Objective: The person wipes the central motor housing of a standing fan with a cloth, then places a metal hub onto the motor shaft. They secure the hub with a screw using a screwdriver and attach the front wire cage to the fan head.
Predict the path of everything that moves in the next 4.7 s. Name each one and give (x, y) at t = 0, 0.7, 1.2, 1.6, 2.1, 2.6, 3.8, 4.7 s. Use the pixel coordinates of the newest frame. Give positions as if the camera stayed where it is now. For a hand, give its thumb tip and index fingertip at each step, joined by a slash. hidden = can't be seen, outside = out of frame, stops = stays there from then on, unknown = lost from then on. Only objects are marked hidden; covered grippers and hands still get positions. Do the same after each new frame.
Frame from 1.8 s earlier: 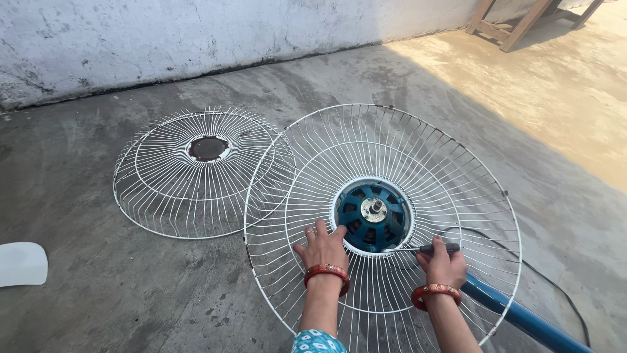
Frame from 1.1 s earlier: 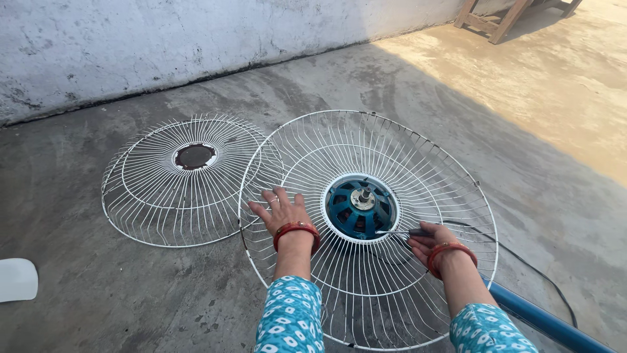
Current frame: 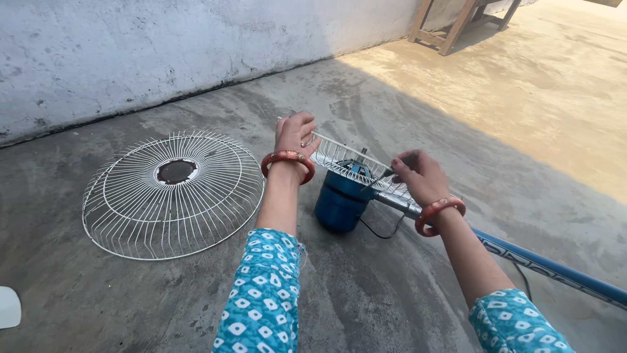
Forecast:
black-handled screwdriver: (386, 175) (427, 162) (460, 151) (460, 151) (460, 151) (460, 151) (460, 151) (449, 109)
blue standing fan with white rear cage: (347, 191) (359, 190) (362, 186) (365, 189) (358, 189) (349, 183) stops
left hand: (315, 115)/(298, 113) (355, 162)/(365, 125) (348, 158)/(364, 109) (360, 153)/(387, 124) (367, 144)/(392, 131) (412, 175)/(410, 145) (428, 178)/(426, 156) (441, 168)/(439, 160)
right hand: (401, 159)/(403, 160) (414, 143)/(408, 150) (404, 137)/(407, 150) (399, 134)/(399, 143) (422, 135)/(425, 147) (453, 156)/(451, 162) (444, 173)/(446, 168) (444, 162)/(433, 139)

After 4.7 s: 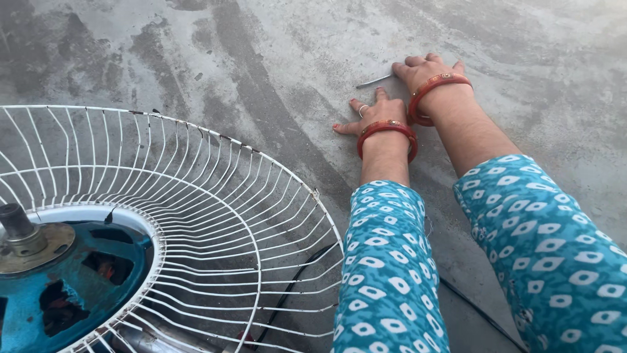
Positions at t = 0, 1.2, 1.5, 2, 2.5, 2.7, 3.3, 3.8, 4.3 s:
black-handled screwdriver: (389, 76) (601, 203) outside hidden hidden hidden hidden outside outside
blue standing fan with white rear cage: (54, 289) (54, 289) (54, 289) (54, 289) (54, 289) (54, 289) (54, 289) (54, 289) (79, 318)
left hand: (404, 135)/(401, 112) (411, 152)/(395, 140) (418, 152)/(402, 132) (393, 202)/(377, 155) (242, 348)/(204, 257) outside/(106, 301) outside (125, 310)/(134, 302) (142, 256)/(177, 267)
right hand: (412, 110)/(392, 61) (409, 148)/(407, 145) (415, 147)/(411, 134) (396, 169)/(399, 161) (224, 290)/(246, 263) outside unknown

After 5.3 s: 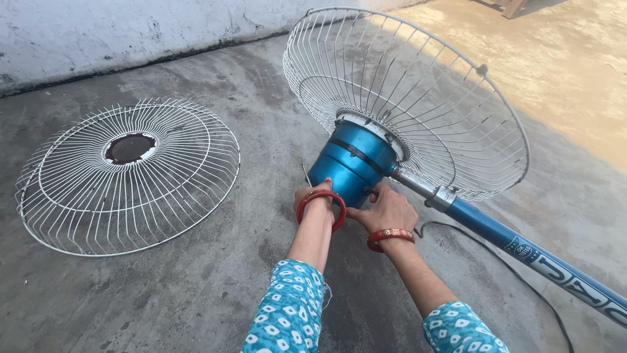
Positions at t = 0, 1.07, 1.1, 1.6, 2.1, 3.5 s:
black-handled screwdriver: (310, 182) (363, 146) (363, 145) (344, 171) (330, 140) (297, 190)
blue standing fan with white rear cage: (357, 157) (400, 122) (399, 122) (391, 116) (383, 126) (346, 164)
left hand: (330, 176)/(325, 190) (370, 153)/(367, 143) (371, 153)/(369, 141) (336, 183)/(342, 177) (337, 145)/(336, 144) (312, 189)/(314, 194)
right hand: (344, 215)/(375, 202) (385, 167)/(383, 112) (387, 167)/(385, 112) (398, 148)/(392, 97) (384, 166)/(380, 112) (323, 230)/(314, 180)

